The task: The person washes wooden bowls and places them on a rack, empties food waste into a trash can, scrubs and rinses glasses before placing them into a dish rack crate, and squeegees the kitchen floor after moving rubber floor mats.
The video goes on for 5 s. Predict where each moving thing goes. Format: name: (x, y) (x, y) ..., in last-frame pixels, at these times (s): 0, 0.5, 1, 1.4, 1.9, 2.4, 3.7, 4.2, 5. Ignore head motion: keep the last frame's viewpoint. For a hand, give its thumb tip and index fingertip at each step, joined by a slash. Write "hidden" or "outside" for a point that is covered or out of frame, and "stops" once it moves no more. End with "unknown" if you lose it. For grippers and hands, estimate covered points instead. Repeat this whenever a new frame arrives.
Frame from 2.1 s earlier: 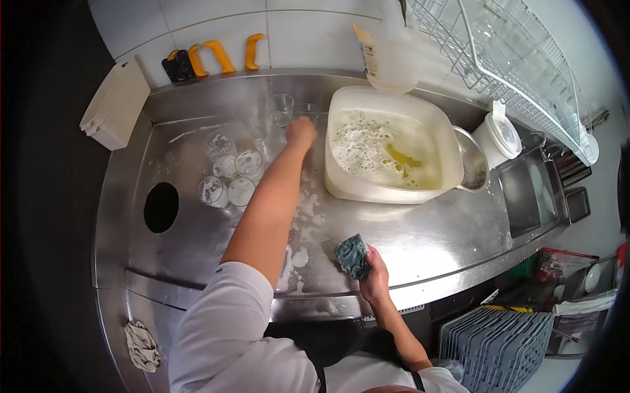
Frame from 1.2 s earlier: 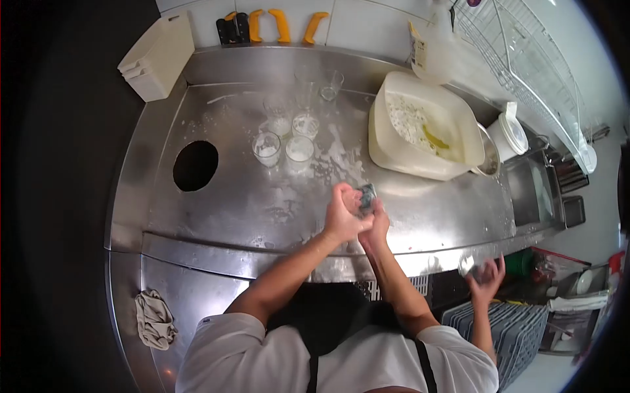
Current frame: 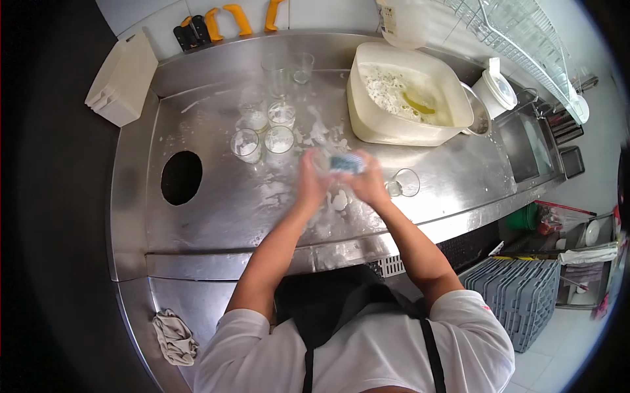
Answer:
green and blue sponge: (345, 164) (405, 175) (380, 157) (357, 208) (355, 204) (352, 201) (444, 162) (431, 105) (248, 166)
short clear glass: (323, 165) (317, 129) stops
short clear glass: (403, 184) (394, 178) (377, 179) (358, 204) (358, 206) (355, 156) (398, 159) stops
short clear glass: (302, 67) (302, 67) (302, 67) (302, 67) (302, 67) (302, 67) (301, 62) (328, 71) (224, 162)
left hand: (335, 172)/(313, 147) (411, 191)/(389, 161) (381, 186)/(379, 169) (354, 221)/(359, 193) (348, 218)/(365, 178) (377, 172)/(352, 155) (312, 68)/(305, 64) (341, 63)/(325, 67) (227, 154)/(220, 162)
right hand: (336, 173)/(345, 159) (410, 181)/(407, 174) (392, 149)/(382, 152) (356, 221)/(354, 207) (352, 214)/(348, 200) (365, 184)/(351, 173) (436, 165)/(449, 153) (435, 112)/(434, 102) (238, 170)/(246, 138)

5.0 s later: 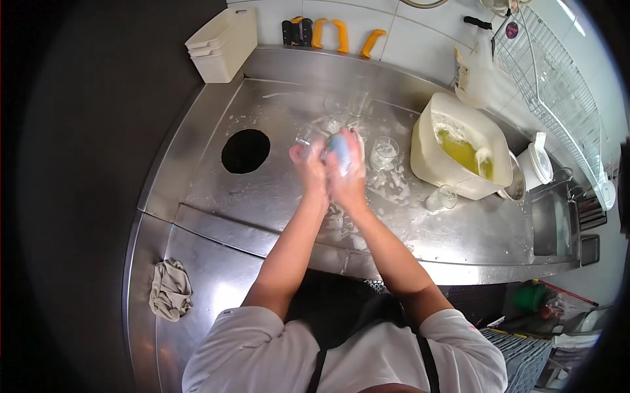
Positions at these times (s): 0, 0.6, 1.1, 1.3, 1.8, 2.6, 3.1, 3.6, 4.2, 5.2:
green and blue sponge: (339, 152) (377, 200) (414, 193) (428, 190) (460, 183) (470, 216) (396, 203) (391, 196) hidden hidden
short clear glass: (310, 145) (377, 202) (391, 220) (398, 210) (410, 180) stops
tall clear glass: (358, 106) (358, 106) (358, 106) (358, 106) (358, 106) (397, 96) (377, 205) (378, 212) (372, 234) (378, 174)
left hand: (321, 138)/(307, 144) (376, 221)/(370, 183) (392, 226)/(400, 199) (393, 223)/(402, 195) (400, 181)/(402, 159) (404, 101)/(395, 100) (378, 232)/(373, 229) (376, 224)/(378, 199) (367, 241)/(381, 212) (394, 197)/(374, 171)
right hand: (331, 151)/(344, 130) (382, 175)/(384, 180) (385, 230)/(385, 217) (394, 218)/(392, 210) (456, 182)/(459, 174) (473, 211)/(474, 207) (400, 206)/(403, 198) (393, 209)/(392, 194) (363, 246)/(354, 233) (392, 202)/(385, 193)

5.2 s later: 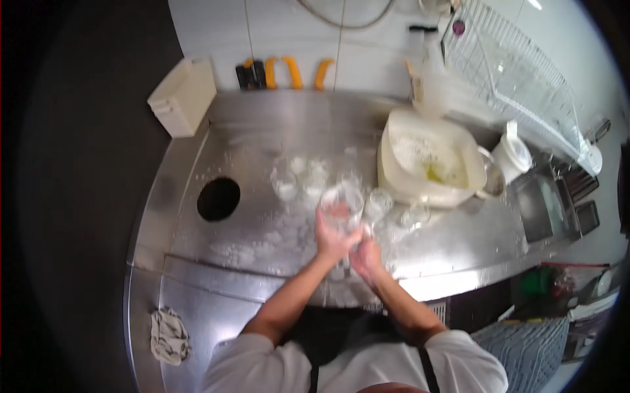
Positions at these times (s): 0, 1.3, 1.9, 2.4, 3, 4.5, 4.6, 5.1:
green and blue sponge: hidden (432, 138) (445, 152) stops
short clear glass: (348, 181) (348, 181) (348, 181) (348, 181) (348, 181) (368, 184) (367, 191) (368, 195)
short clear glass: (414, 216) (414, 216) (408, 214) (357, 219) (333, 209) (364, 241) (364, 237) (361, 232)
short clear glass: (378, 204) (378, 204) (378, 204) (361, 197) (347, 190) (389, 224) (392, 219) (381, 215)
tall clear glass: (342, 206) (323, 229) (257, 213) (259, 212) (261, 203) stops
left hand: (359, 226)/(336, 204) (330, 255)/(322, 225) (278, 225)/(261, 208) (278, 226)/(263, 210) (280, 217)/(260, 202) (357, 193)/(359, 192) (356, 197)/(358, 196) (320, 196)/(322, 180)
right hand: (361, 230)/(353, 223) (435, 137)/(438, 134) (405, 220)/(389, 215) (355, 209)/(347, 199) (331, 202)/(325, 195) (370, 229)/(363, 218) (372, 223)/(364, 208) (361, 219)/(356, 214)

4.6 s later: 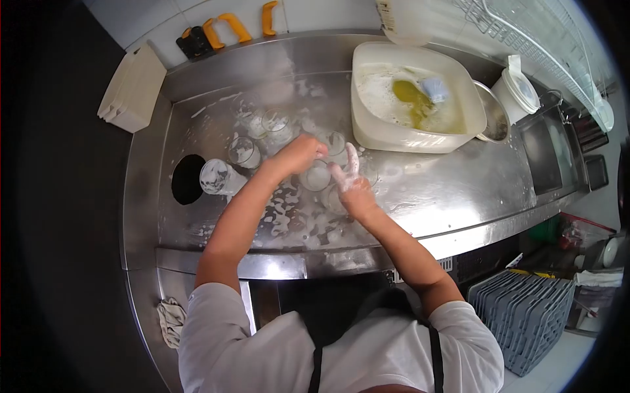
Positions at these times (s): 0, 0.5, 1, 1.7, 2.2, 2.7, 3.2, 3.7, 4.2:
short clear glass: (334, 145) (337, 149) (356, 155) hidden hidden hidden hidden hidden hidden
short clear glass: (364, 179) (351, 175) (373, 185) hidden hidden hidden hidden hidden hidden
pair of clear glasses: (260, 140) (260, 140) (269, 136) (318, 189) (492, 184) (560, 170) (566, 162) (545, 169) (561, 155)
bunch of four clear glasses: hidden (332, 171) (351, 177) (458, 197) (553, 257) (582, 228) (573, 170) (557, 167) (564, 165)
left hand: (319, 156)/(323, 154) (273, 163)/(272, 144) (274, 133)/(275, 132) (321, 186)/(320, 185) (495, 183)/(495, 181) (562, 170)/(559, 166) (568, 163)/(567, 163) (551, 173)/(548, 170) (563, 155)/(562, 154)
right hand: (343, 184)/(330, 168) (331, 179)/(324, 174) (344, 188)/(341, 179) (460, 200)/(464, 188) (553, 259)/(557, 255) (583, 228)/(585, 227) (573, 168)/(574, 164) (557, 168)/(555, 165) (565, 161)/(563, 159)

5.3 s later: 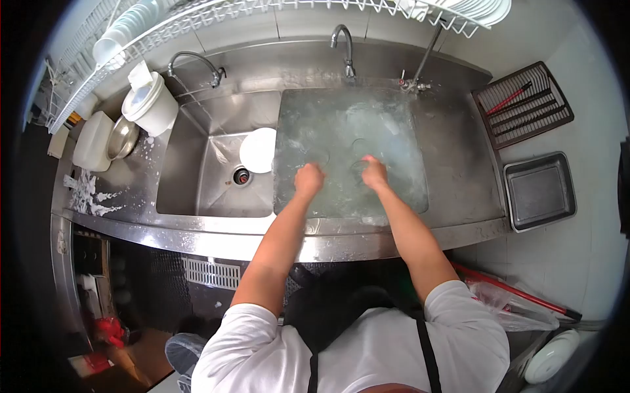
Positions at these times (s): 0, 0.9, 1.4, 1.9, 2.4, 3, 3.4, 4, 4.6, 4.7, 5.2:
pair of clear glasses: (311, 165) (308, 107) (307, 133) (314, 168) (309, 176) (256, 108) (165, 250) outside outside outside outside
bunch of four clear glasses: (366, 163) (378, 134) (372, 122) (354, 165) (363, 173) (360, 87) (276, 117) (133, 272) outside outside outside
left hand: (324, 174)/(318, 174) (291, 118)/(304, 115) (309, 125)/(308, 129) (320, 175)/(320, 174) (315, 172)/(311, 168) (235, 129)/(242, 124) (162, 266)/(162, 263) outside outside outside outside
right hand: (368, 172)/(363, 162) (389, 140)/(376, 136) (382, 129)/(382, 121) (355, 170)/(350, 161) (353, 168)/(351, 163) (367, 96)/(368, 91) (290, 115)/(274, 117) (139, 255)/(134, 269) outside outside outside

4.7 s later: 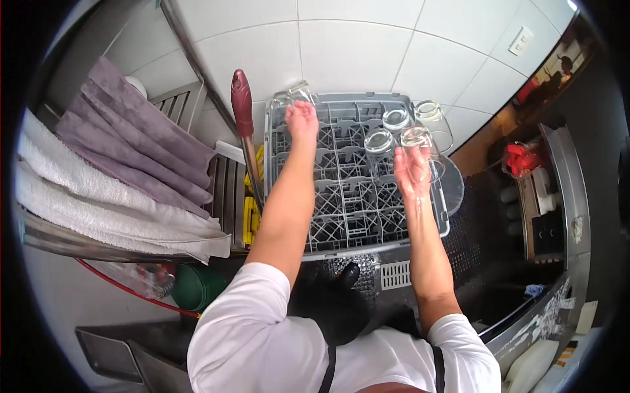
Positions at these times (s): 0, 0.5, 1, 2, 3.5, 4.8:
pair of clear glasses: (294, 100) (301, 113) (301, 113) (301, 113) hidden hidden
bunch of four clear glasses: (408, 136) (376, 103) (371, 108) (380, 110) hidden hidden
left hand: (289, 105)/(291, 104) (306, 131)/(296, 132) (279, 221)/(291, 208) (308, 234)/(318, 214) (487, 272)/(485, 265) (572, 238)/(573, 235)
right hand: (413, 146)/(417, 137) (380, 102)/(389, 102) (385, 116)/(386, 118) (418, 131)/(413, 115) (484, 347)/(486, 346) (561, 315)/(556, 330)

